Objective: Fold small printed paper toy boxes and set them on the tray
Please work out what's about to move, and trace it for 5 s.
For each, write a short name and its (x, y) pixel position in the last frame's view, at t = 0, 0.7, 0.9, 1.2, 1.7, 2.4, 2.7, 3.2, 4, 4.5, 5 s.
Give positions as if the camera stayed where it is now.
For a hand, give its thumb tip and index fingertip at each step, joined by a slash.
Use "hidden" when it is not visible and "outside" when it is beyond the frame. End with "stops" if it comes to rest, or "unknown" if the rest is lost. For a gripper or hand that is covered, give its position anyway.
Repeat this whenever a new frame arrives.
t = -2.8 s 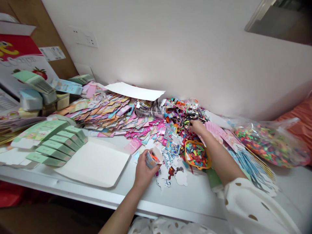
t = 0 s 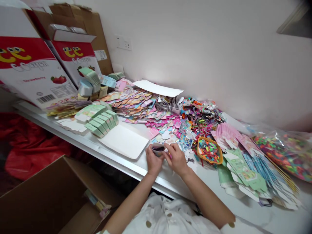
light blue printed paper box: (158, 151) (157, 152) (160, 152) (163, 154) (163, 153) (163, 151) (163, 150) (162, 150) (165, 152) (166, 152) (161, 150)
left hand: (163, 152)/(153, 144) (162, 155)/(155, 145) (166, 156)/(155, 145) (159, 153)/(161, 150) (161, 150)/(163, 148) (160, 151)/(163, 148) (160, 153)/(162, 149) (158, 154)/(161, 150) (165, 154)/(165, 152) (164, 155)/(166, 152) (159, 157)/(162, 152)

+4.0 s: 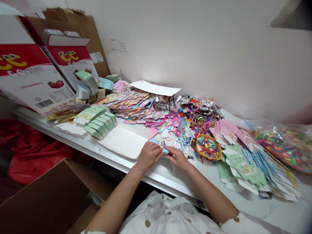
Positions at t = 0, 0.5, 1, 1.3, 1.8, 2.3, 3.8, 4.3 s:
light blue printed paper box: (164, 151) (165, 151) (161, 149) (161, 155) (143, 148) (125, 141) stops
light blue printed paper box: hidden hidden hidden hidden hidden hidden (165, 152) (161, 158)
left hand: (163, 152)/(164, 151) (163, 154)/(165, 150) (158, 156)/(161, 150) (160, 154)/(157, 144) unknown
right hand: (166, 156)/(163, 146) (167, 155)/(162, 145) (167, 154)/(161, 147) (168, 150)/(164, 146) (241, 151)/(238, 150) (270, 158)/(286, 158) (167, 153)/(166, 149) (167, 153)/(163, 154)

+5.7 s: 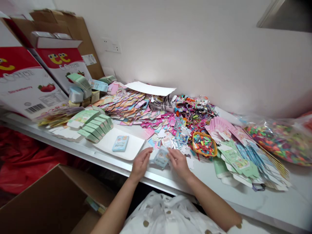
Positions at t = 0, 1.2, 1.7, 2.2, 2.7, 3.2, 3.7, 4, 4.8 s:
light blue printed paper box: (161, 158) (157, 147) (159, 153) (153, 150) (158, 150) (162, 152) (162, 151) (162, 150) (170, 151)
magenta printed packet: hidden (167, 143) (165, 150) (155, 147) (158, 147) (161, 148) (165, 148) (164, 147) (166, 146)
small printed card: hidden hidden hidden hidden (176, 143) (166, 149) hidden hidden hidden
left hand: (150, 156)/(152, 150) (158, 153)/(154, 139) (160, 157)/(159, 143) (158, 155)/(152, 142) (159, 155)/(157, 142) (165, 157)/(162, 143) (166, 155)/(160, 141) (166, 154)/(161, 140) (171, 155)/(169, 142)
right hand: (170, 154)/(167, 149) (173, 141)/(173, 141) (170, 149)/(166, 145) (177, 145)/(178, 144) (180, 143)/(179, 145) (168, 148)/(163, 148) (198, 138)/(197, 137) (202, 135)/(201, 135) (173, 154)/(169, 149)

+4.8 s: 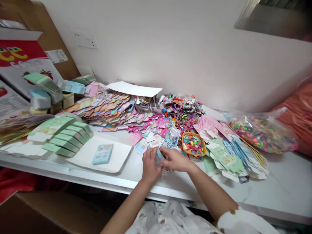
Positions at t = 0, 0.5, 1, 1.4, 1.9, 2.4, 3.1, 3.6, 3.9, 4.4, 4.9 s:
light blue printed paper box: (159, 157) (154, 155) (154, 154) (152, 153) (153, 153) (151, 156) (147, 157) (149, 156) (146, 158) stops
small wrapped trinket: hidden hidden hidden (183, 113) (153, 143) (149, 151) hidden hidden hidden hidden hidden
left hand: (161, 161)/(158, 147) (156, 157)/(152, 144) (156, 157)/(151, 144) (156, 154)/(148, 142) (156, 157)/(147, 147) (153, 160)/(143, 150) (152, 159)/(137, 150) (141, 157)/(143, 154) (139, 161)/(141, 157) (139, 161)/(142, 158) (138, 166)/(142, 161)
right hand: (163, 162)/(158, 156) (194, 119)/(192, 119) (182, 119)/(182, 119) (182, 115)/(181, 114) (154, 144)/(153, 142) (152, 152)/(149, 151) (153, 153)/(151, 153) (152, 154)/(147, 151) (148, 159)/(143, 157) (148, 160)/(144, 157) (149, 164)/(144, 156)

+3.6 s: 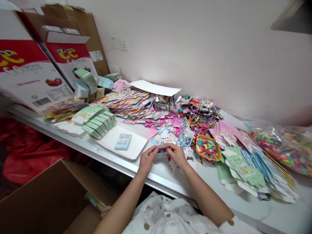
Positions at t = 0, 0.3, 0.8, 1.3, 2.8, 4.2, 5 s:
light blue printed paper box: (162, 151) (160, 152) (159, 151) (159, 150) (121, 136) stops
left hand: (157, 149)/(158, 147) (155, 152)/(156, 149) (156, 152)/(158, 150) (154, 156)/(158, 152) (173, 150)/(170, 144) (153, 148)/(157, 146) (155, 154)/(156, 152)
right hand: (167, 148)/(163, 145) (164, 151)/(159, 149) (163, 152)/(160, 149) (164, 156)/(160, 149) unknown

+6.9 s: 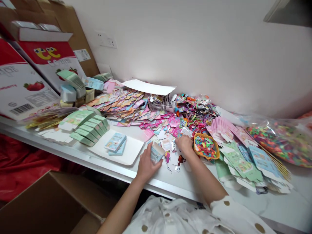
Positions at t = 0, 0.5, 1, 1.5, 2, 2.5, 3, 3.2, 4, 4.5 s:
light blue printed paper box: (157, 153) (159, 152) (161, 151) (164, 153) (158, 154) (162, 154) (164, 156) (167, 156) (167, 153) (170, 153)
colorful sticker sheet: hidden (181, 130) (169, 145) (168, 150) hidden hidden hidden hidden hidden hidden
small blue picture card: hidden hidden hidden hidden (182, 148) (173, 147) (172, 153) hidden hidden hidden
left hand: (161, 160)/(152, 142) (163, 160)/(153, 142) (164, 156)/(158, 142) (162, 159)/(159, 145) (160, 161)/(154, 147) (161, 160)/(159, 146) (164, 162)/(163, 148) (165, 163)/(166, 149) (168, 159)/(165, 145) (171, 158)/(168, 144)
right hand: (177, 138)/(184, 138) (185, 131)/(185, 126) (178, 145)/(177, 140) (173, 154)/(168, 149) (183, 151)/(180, 148) (176, 149)/(174, 146) (175, 153)/(172, 154) (173, 155)/(169, 152) (208, 143)/(207, 142) (205, 148)/(203, 147)

